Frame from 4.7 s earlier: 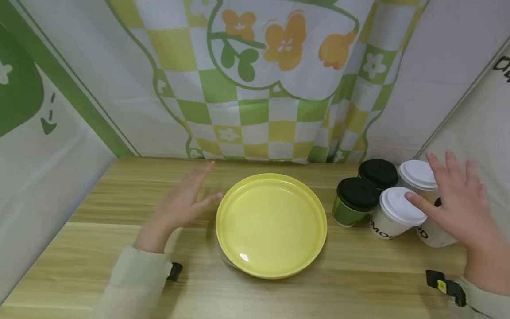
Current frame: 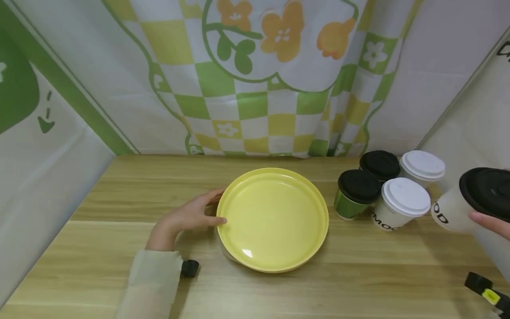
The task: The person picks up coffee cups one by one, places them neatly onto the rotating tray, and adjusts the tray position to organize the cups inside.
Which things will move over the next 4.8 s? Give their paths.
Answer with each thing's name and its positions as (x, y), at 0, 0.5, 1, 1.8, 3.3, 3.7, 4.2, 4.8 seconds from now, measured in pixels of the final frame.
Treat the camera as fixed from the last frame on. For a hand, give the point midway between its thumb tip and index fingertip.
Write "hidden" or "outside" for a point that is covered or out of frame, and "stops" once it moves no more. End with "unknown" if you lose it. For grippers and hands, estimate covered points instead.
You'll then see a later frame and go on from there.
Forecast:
white coffee cup with black lid: hidden hidden (448, 185) (390, 189) (309, 208) (300, 214) (289, 220) (279, 229)

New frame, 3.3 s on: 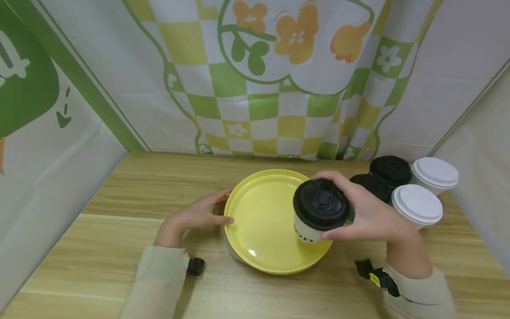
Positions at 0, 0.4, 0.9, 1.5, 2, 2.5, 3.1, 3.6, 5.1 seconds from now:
white coffee cup with black lid: (319, 211) (309, 216) (298, 222) (287, 230) (283, 235) stops
right hand: (307, 207) (297, 213) (286, 221) (278, 229) (273, 234) (273, 235) (277, 229) (295, 212) (400, 177)

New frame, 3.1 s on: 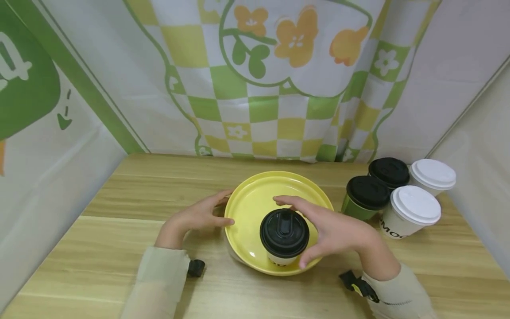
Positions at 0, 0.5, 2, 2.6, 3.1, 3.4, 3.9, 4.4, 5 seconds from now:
right hand: (278, 230) (296, 213) (399, 178) (414, 179) (412, 187) (408, 191) (406, 195) (404, 198) (402, 202)

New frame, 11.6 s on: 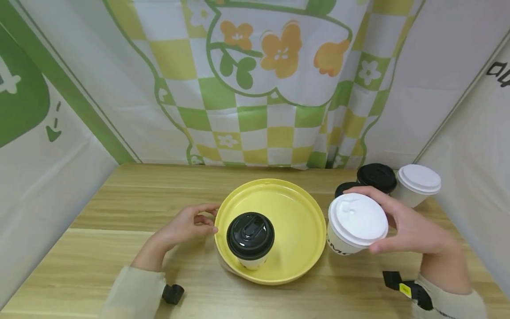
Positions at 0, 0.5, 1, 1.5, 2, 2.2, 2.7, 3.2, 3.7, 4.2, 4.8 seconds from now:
white coffee cup with black lid: (250, 240) (248, 239) (245, 236) (244, 235) stops
white coffee cup with white lid: (355, 224) (340, 222) (322, 223) (308, 230) (296, 237) (293, 240) (290, 243) stops
left hand: (214, 216) (215, 213) (216, 209) (217, 208) (217, 206) stops
right hand: (348, 218) (333, 218) (315, 219) (300, 224) (289, 231) (285, 234) (283, 238) (280, 237) (283, 230) (293, 223) (305, 217)

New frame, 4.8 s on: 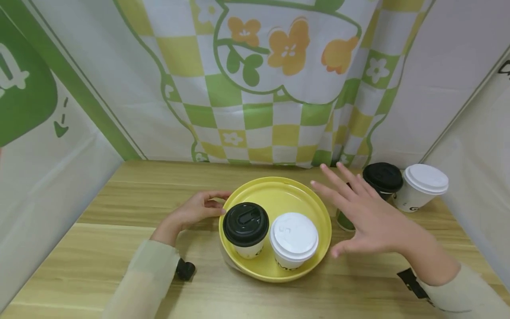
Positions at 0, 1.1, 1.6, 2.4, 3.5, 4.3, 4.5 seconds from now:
right hand: (311, 216) (364, 183) (387, 173) (407, 174) (419, 175) (414, 176) (413, 177)

